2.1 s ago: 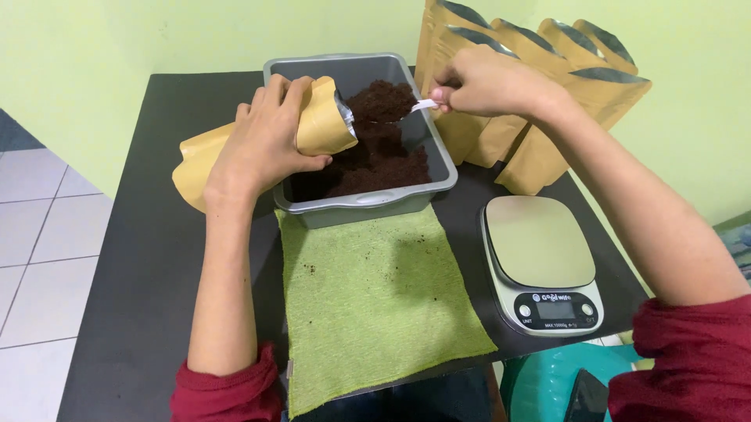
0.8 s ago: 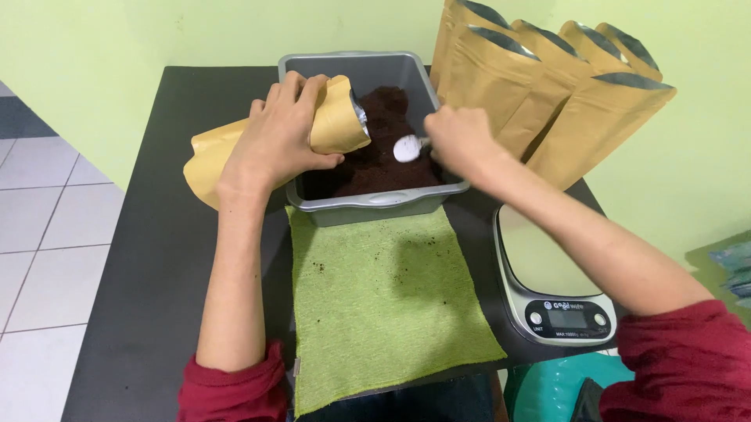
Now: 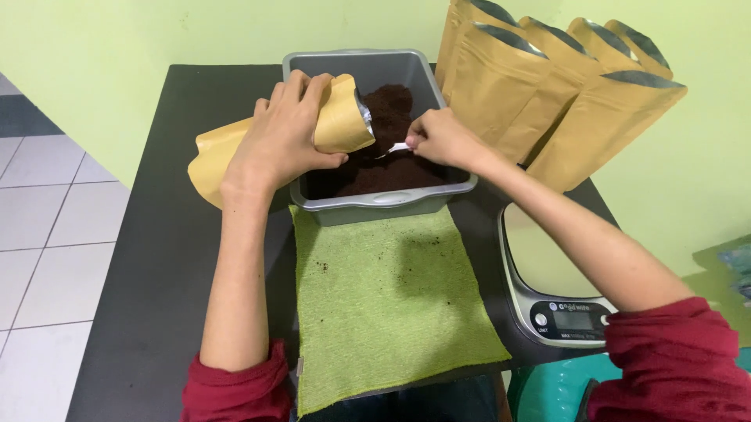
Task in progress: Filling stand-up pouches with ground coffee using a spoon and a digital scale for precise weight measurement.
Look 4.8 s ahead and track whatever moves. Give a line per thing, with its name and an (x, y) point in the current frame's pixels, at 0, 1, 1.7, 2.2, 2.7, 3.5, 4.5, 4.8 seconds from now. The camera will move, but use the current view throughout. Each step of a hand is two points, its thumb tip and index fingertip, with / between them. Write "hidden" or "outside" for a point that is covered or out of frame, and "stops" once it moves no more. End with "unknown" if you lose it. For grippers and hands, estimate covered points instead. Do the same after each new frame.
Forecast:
white plastic spoon: (397, 148) (376, 119) (428, 101) (382, 125) (383, 151) (425, 105) (422, 109) (407, 147)
right hand: (410, 139)/(414, 154) (382, 110)/(386, 126) (454, 104)/(452, 107) (402, 132)/(401, 121) (387, 147)/(393, 153) (440, 97)/(445, 111) (455, 110)/(451, 116) (423, 154)/(428, 147)

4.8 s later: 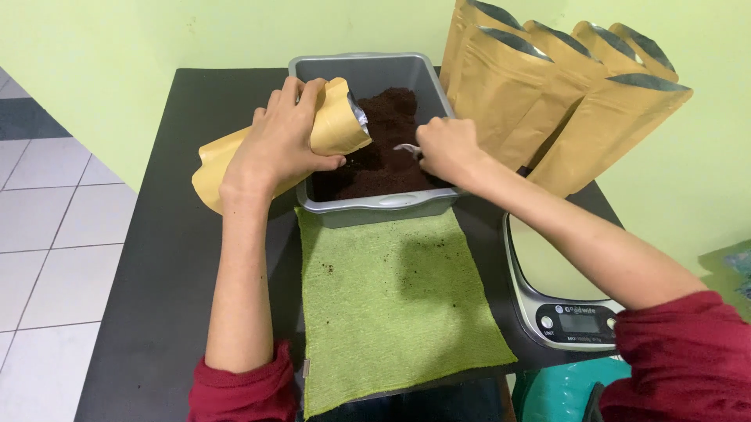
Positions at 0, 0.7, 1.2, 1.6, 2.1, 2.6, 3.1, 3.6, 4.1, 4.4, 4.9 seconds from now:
kraft paper stand-up pouch: (282, 144) (282, 143) (280, 145) (281, 148) (282, 144) (281, 146) (282, 145) (287, 140) (373, 139) (450, 221) (447, 215)
white plastic spoon: (412, 149) (390, 160) (436, 114) (379, 119) (358, 109) (416, 103) (400, 134) (408, 165) (422, 169) stops
left hand: (342, 164)/(324, 93) (344, 164)/(327, 91) (342, 167)/(329, 93) (345, 169)/(331, 95) (345, 166)/(324, 89) (343, 166)/(326, 91) (344, 164)/(326, 91) (332, 139)/(297, 65) (463, 133)/(372, 42) (512, 237)/(414, 127) (468, 259)/(410, 186)
right hand: (427, 156)/(432, 149) (407, 153)/(399, 165) (460, 108)/(454, 113) (394, 113)/(395, 122) (379, 107)/(374, 103) (449, 106)/(444, 108) (425, 134)/(421, 128) (416, 159)/(417, 148) (464, 222)/(453, 197) (497, 255)/(491, 222) (479, 248)/(482, 245)

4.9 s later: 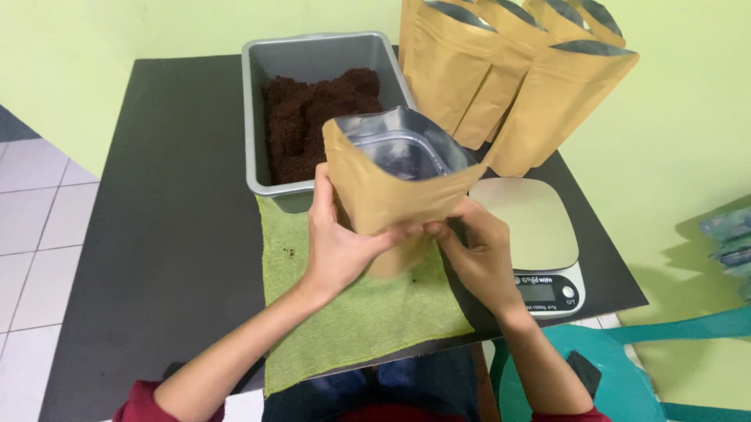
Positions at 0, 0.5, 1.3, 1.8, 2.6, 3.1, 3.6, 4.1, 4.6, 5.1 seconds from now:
kraft paper stand-up pouch: (399, 193) (410, 211) (564, 170) (575, 173) (572, 169) (572, 169) (553, 146) (358, 193) (390, 236) (333, 58)
left hand: (413, 234)/(355, 166) (411, 268)/(396, 231) (548, 235)/(526, 204) (540, 239)/(511, 159) (406, 267)/(414, 270) (400, 257)/(407, 255) (434, 291)/(394, 198) (392, 263)/(321, 195) (358, 231)/(312, 181) (324, 133)/(270, 69)
right hand: (428, 223)/(430, 220) (442, 230)/(441, 219) (577, 206)/(583, 205) (639, 256)/(648, 248) (425, 312)/(432, 319) (629, 225)/(640, 204) (571, 198)/(575, 205) (408, 230)/(401, 234) (388, 155)/(394, 146) (389, 151)/(408, 146)

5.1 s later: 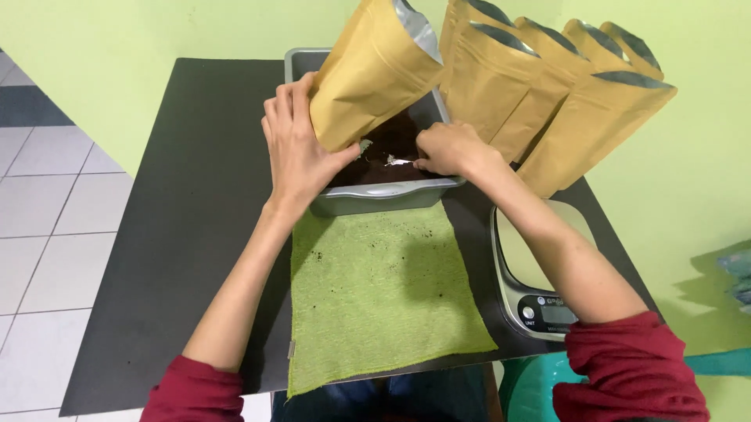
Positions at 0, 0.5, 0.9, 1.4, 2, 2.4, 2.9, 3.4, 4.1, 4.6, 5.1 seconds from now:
kraft paper stand-up pouch: (373, 73) (377, 78) (379, 77) (385, 85) (381, 82) (362, 75) (327, 80) (321, 79) (345, 96) (352, 101) (346, 101)
white plastic spoon: (404, 162) (452, 96) (484, 30) (472, 34) (457, 40) (448, 43) (437, 41) (414, 93) hidden hidden (419, 91)
left hand: (358, 144)/(314, 79) (361, 150)/(318, 83) (361, 148)/(318, 83) (364, 153)/(327, 85) (359, 146)/(312, 81) (343, 142)/(285, 68) (298, 145)/(255, 74) (294, 142)/(249, 75) (318, 158)/(281, 86) (310, 159)/(286, 91) (303, 157)/(281, 90)
right hand: (415, 166)/(433, 162) (469, 96)/(461, 94) (536, 14)/(537, 15) (441, 67)/(402, 70) (430, 48)/(424, 55) (456, 27)/(455, 41) (478, 28)/(477, 35) (460, 86)/(450, 85) (389, 76)/(374, 81) (384, 87)/(360, 82) (421, 78)/(413, 87)

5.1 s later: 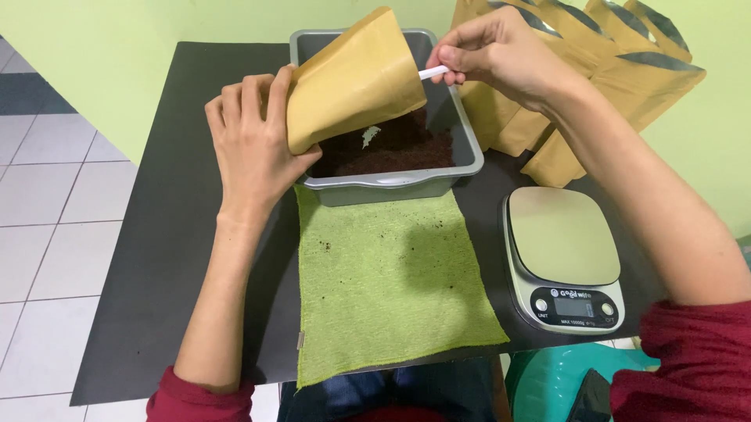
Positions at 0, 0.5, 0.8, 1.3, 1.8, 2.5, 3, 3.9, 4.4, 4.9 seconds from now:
kraft paper stand-up pouch: (354, 84) (343, 84) (304, 68) (298, 66) (464, 137) (453, 190) (465, 198) (630, 178) (620, 178) (620, 178)
white plastic spoon: (432, 73) (440, 66) (462, 58) (443, 129) hidden hidden hidden (457, 156) stops
left hand: (310, 144)/(287, 71) (301, 144)/(277, 72) (286, 134)/(240, 65) (312, 123)/(246, 54) (467, 228)/(409, 147) (392, 187)/(410, 179) (407, 228)/(422, 213) (567, 198)/(567, 184) (439, 235)/(451, 226) (432, 226)/(443, 223)
right hand: (434, 59)/(426, 68) (474, 55)/(463, 60) (502, 46)/(493, 52) (488, 134)/(479, 128) (510, 175)/(519, 186) (476, 237)/(483, 228) (486, 244)/(488, 234) (623, 219)/(626, 216) (478, 327)/(479, 311) (462, 309)/(465, 313)

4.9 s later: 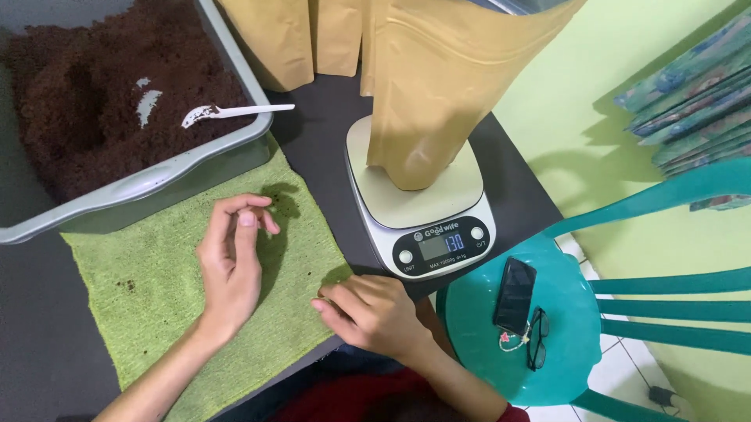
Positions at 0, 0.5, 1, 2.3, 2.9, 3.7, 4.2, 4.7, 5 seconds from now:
kraft paper stand-up pouch: (446, 80) (446, 80) (449, 89) (248, 221) (265, 247) (248, 263) (211, 297) (202, 305) (204, 311)
left hand: (247, 216)/(266, 203) (246, 216)/(265, 202) (220, 223)/(238, 202) (277, 274)/(254, 234) (264, 266)/(251, 264) (272, 289)/(256, 263) (205, 267)/(198, 260) (217, 279)/(204, 267) (209, 287)/(200, 269)
right hand: (317, 300)/(326, 300) (346, 307)/(332, 292) (485, 113)/(490, 105) (287, 283)/(267, 196) (298, 249)/(290, 235) (258, 279)/(260, 268) (251, 247)/(260, 245) (243, 253)/(250, 246) (247, 256)/(256, 250)

